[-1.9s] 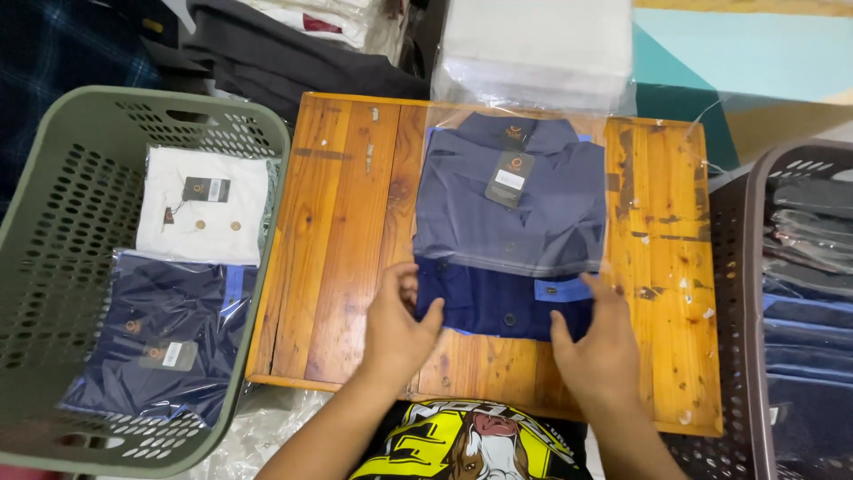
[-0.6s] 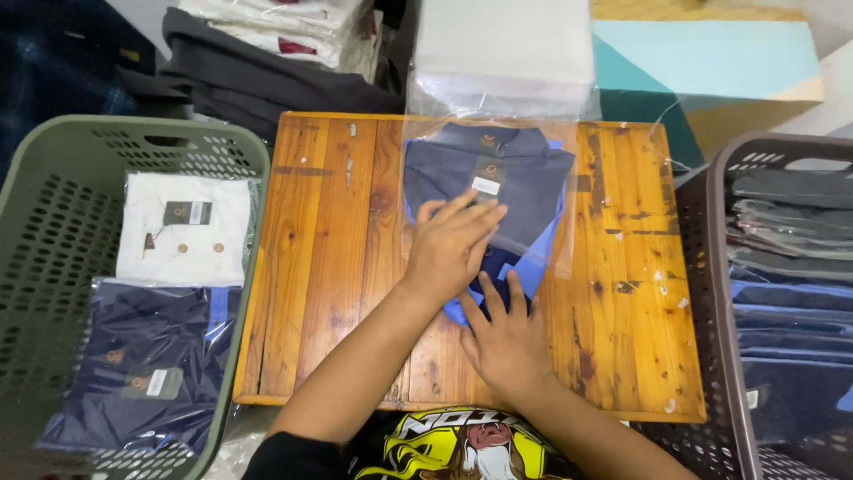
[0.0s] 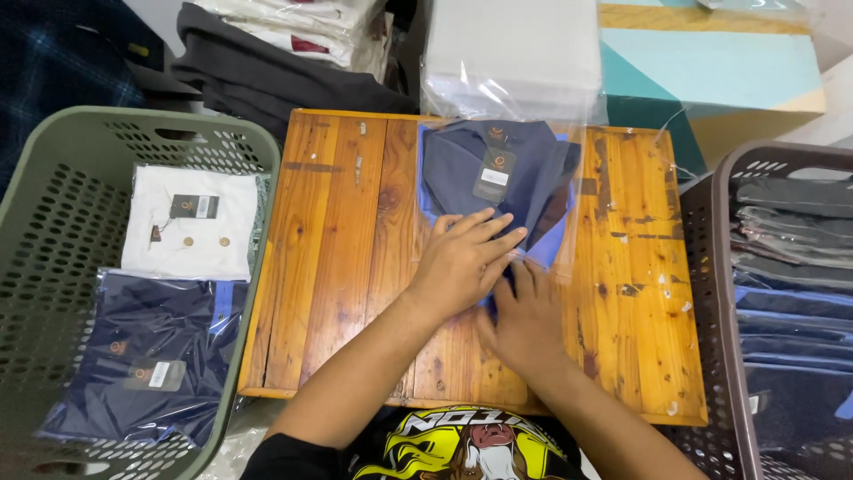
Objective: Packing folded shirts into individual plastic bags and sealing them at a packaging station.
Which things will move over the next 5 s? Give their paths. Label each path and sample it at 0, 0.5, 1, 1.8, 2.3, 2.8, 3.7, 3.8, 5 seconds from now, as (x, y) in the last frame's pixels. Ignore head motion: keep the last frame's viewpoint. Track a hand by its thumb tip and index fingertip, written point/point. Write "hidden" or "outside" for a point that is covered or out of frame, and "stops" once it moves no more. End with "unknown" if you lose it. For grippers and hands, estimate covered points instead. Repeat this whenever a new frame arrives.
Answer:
folded navy and blue shirt: (498, 203) (498, 195) (499, 191) (508, 183) (505, 181) (494, 199) (481, 193) (480, 192) (486, 208)
clear plastic bag: (498, 187) (498, 181) (496, 186) (502, 168) (501, 167) (495, 176) (485, 187) (484, 186) (491, 205)
left hand: (513, 252)/(525, 234) (511, 255)/(524, 239) (506, 258)/(504, 214) (479, 253)/(441, 235) (467, 246)/(477, 250) (472, 253)/(475, 243) (479, 284)/(474, 273) (476, 289)/(473, 278) (461, 308)/(447, 291)
right hand: (480, 303)/(492, 272) (488, 289)/(498, 266) (501, 281)/(497, 242) (557, 255)/(530, 216) (549, 252)/(522, 217) (517, 270)/(496, 242) (482, 253)/(465, 236) (482, 248)/(464, 233) (477, 305)/(495, 240)

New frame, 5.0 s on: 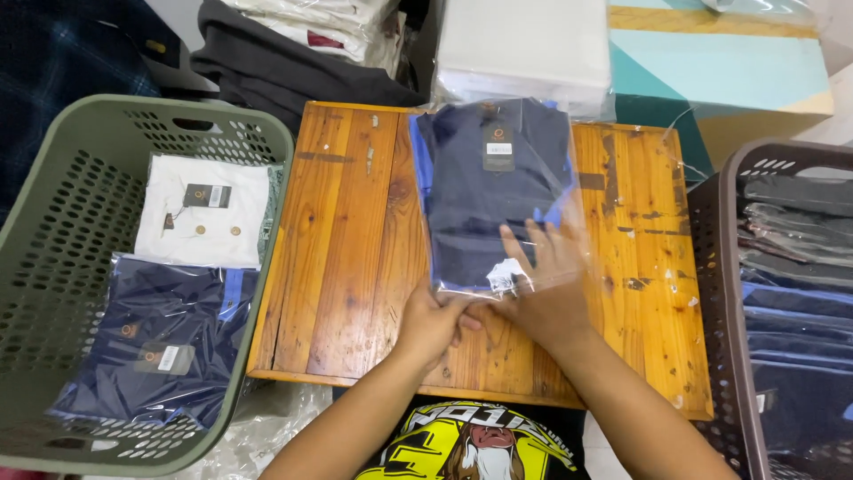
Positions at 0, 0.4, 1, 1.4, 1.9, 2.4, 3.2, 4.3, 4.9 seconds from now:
folded navy and blue shirt: (496, 197) (497, 201) (503, 197) (505, 202) (505, 205) (502, 204) (505, 207) (502, 224) (505, 219)
clear plastic bag: (500, 197) (504, 206) (508, 202) (506, 208) (506, 213) (502, 214) (504, 219) (502, 234) (505, 229)
left hand: (470, 296)/(455, 280) (456, 295)/(435, 249) (506, 302)/(519, 277) (486, 314)/(498, 294) (445, 245)/(427, 236) (435, 238)/(436, 226) (440, 246)/(409, 211) (432, 171)/(407, 156) (447, 146)/(435, 142)
right hand: (485, 293)/(505, 228) (553, 274)/(566, 246) (549, 287)/(565, 253) (494, 298)/(541, 243) (467, 304)/(522, 236) (460, 298)/(503, 237) (606, 349)/(598, 354) (568, 199)/(581, 178) (584, 160)/(583, 169)

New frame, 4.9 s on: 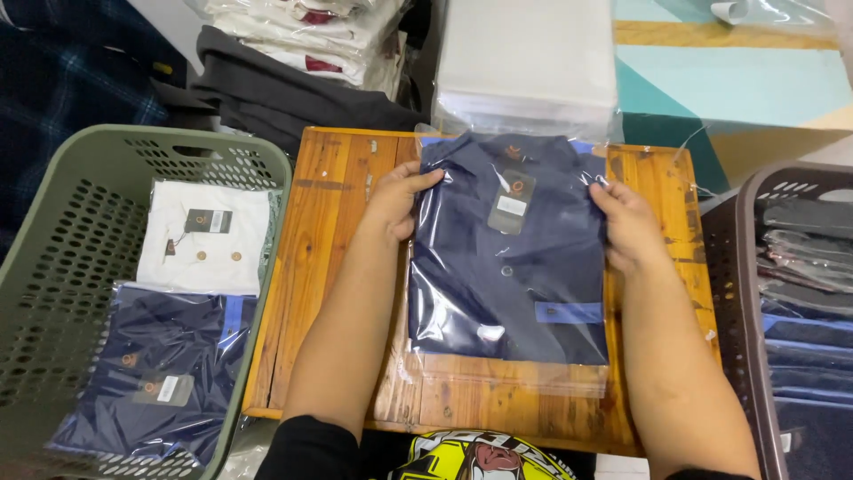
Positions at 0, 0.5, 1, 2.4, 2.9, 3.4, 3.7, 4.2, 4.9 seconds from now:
folded navy and blue shirt: (509, 245) (512, 253) (512, 259) (512, 257) (509, 256) (508, 258) (489, 257) (495, 253) (483, 261)
clear plastic bag: (509, 256) (512, 263) (512, 267) (512, 263) (509, 264) (508, 263) (489, 260) (494, 249) (485, 259)
left hand: (447, 174)/(435, 168) (443, 155)/(441, 167) (495, 203)/(466, 162) (491, 309)/(487, 257) (491, 314)/(486, 260) (431, 281)/(423, 237) (418, 261)/(409, 217) (365, 228)/(359, 200) (379, 247)/(387, 237)
right hand: (590, 185)/(589, 194) (606, 165)/(596, 175) (577, 192)/(607, 164) (506, 318)/(525, 256) (497, 317)/(520, 255) (461, 383)/(478, 300) (484, 363)/(489, 292) (549, 300)/(546, 236) (594, 224)/(581, 230)

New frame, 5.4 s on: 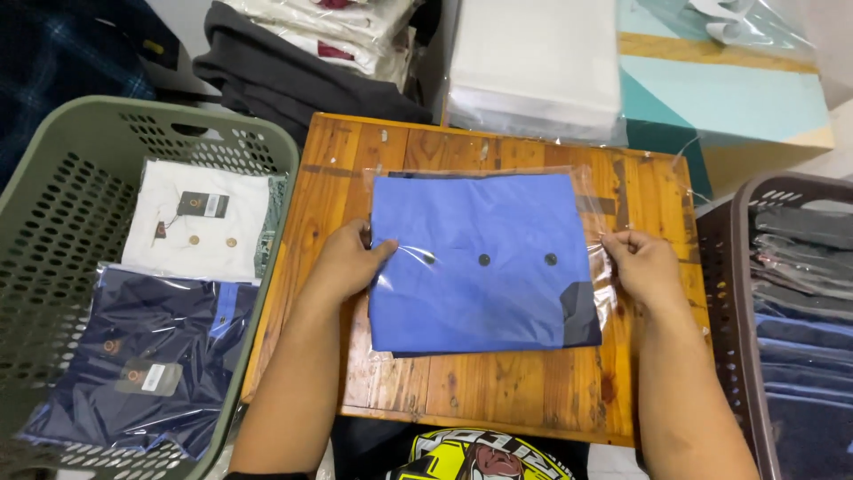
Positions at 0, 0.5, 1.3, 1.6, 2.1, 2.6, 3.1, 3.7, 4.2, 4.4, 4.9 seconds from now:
folded navy and blue shirt: (482, 263) (522, 294) (526, 310) (523, 306) (520, 309) (522, 307) (520, 306) (515, 303) (507, 302) stops
clear plastic bag: (488, 263) (524, 289) (526, 302) (524, 299) (521, 301) (521, 300) (518, 300) (515, 298) (507, 297) stops
left hand: (400, 248)/(381, 241) (457, 354)/(441, 323) (515, 207)/(520, 183) (559, 208)/(555, 192) (549, 203)/(547, 199) (465, 176)/(451, 154) (453, 169)/(447, 167) (447, 159)/(453, 160) (447, 184)/(455, 170) (449, 181)/(454, 168) (458, 171)/(459, 164)
right hand: (601, 239)/(603, 241) (594, 189)/(597, 193) (567, 215)/(574, 200) (575, 215)/(587, 202) (610, 201)/(613, 197) (608, 206)/(608, 201) (594, 209)/(599, 204) (459, 172)/(460, 158) (457, 167)/(458, 166) (458, 165)/(460, 167) (468, 159)/(469, 164)

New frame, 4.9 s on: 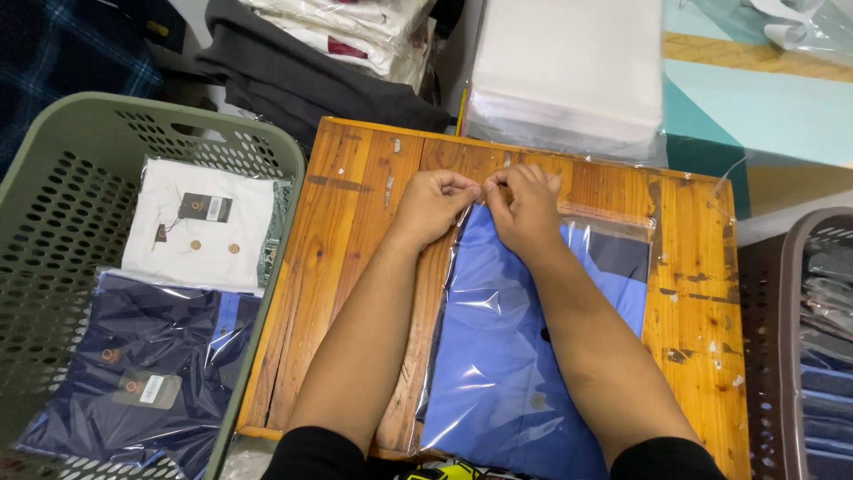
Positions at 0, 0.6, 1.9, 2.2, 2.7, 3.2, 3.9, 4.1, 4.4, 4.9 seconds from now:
folded navy and blue shirt: (525, 339) (530, 336) (551, 336) (553, 339) (546, 338) (546, 336) (555, 335) (554, 335) (563, 337) (561, 339)
clear plastic bag: (525, 333) (530, 331) (552, 330) (554, 333) (547, 333) (547, 329) (556, 330) (555, 330) (564, 331) (562, 334)
thin adhesive backing strip: (565, 209) (545, 177) (718, 220) hidden hidden hidden hidden hidden hidden hidden
left hand: (477, 194)/(479, 185) (468, 185)/(472, 183) (474, 200)/(472, 174) (475, 205)/(470, 172) (474, 207)/(475, 177) (476, 205)/(475, 171) (477, 200)/(472, 169) (476, 201)/(472, 170) (503, 199)/(510, 169) (591, 242)/(599, 214)
right hand: (490, 182)/(490, 187) (539, 159)/(542, 158) (775, 209)/(790, 200) (678, 216)/(694, 185) (627, 220)/(636, 219) (628, 210)/(635, 211) (725, 209)/(770, 195) (711, 207)/(810, 190) (718, 207)/(758, 177) (707, 210)/(769, 176)

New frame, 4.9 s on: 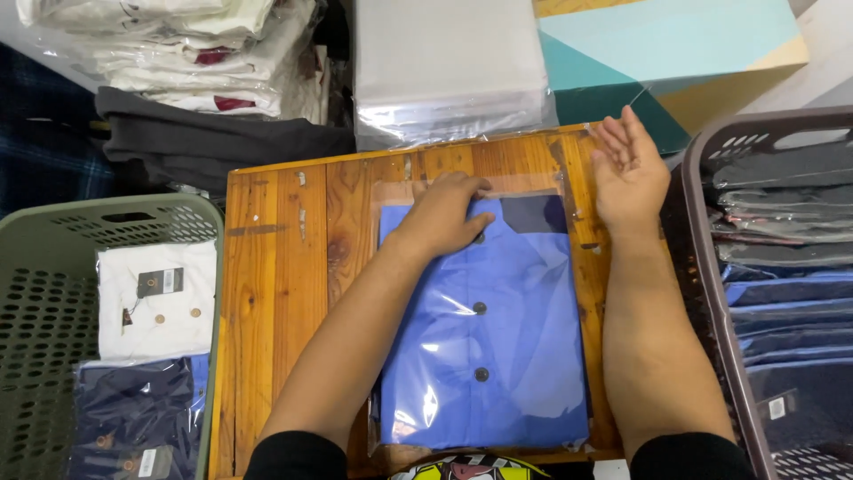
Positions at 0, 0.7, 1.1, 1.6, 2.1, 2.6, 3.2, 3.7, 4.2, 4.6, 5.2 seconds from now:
left hand: (485, 220)/(489, 190) (480, 206)/(480, 186) (446, 206)/(441, 185) (414, 221)/(409, 211) (417, 217)/(414, 207) (406, 213)/(405, 207) (377, 192)/(358, 170) (365, 192)/(370, 191) (390, 179)/(375, 157) (478, 197)/(474, 157) (469, 198)/(472, 190)
right hand: (594, 156)/(633, 109) (566, 179)/(573, 172) (557, 188)/(568, 178) (554, 184)/(561, 186) (543, 201)/(547, 181) (550, 188)/(559, 159) (549, 182)/(555, 156) (550, 184)/(552, 177) (552, 183)/(552, 162) stops

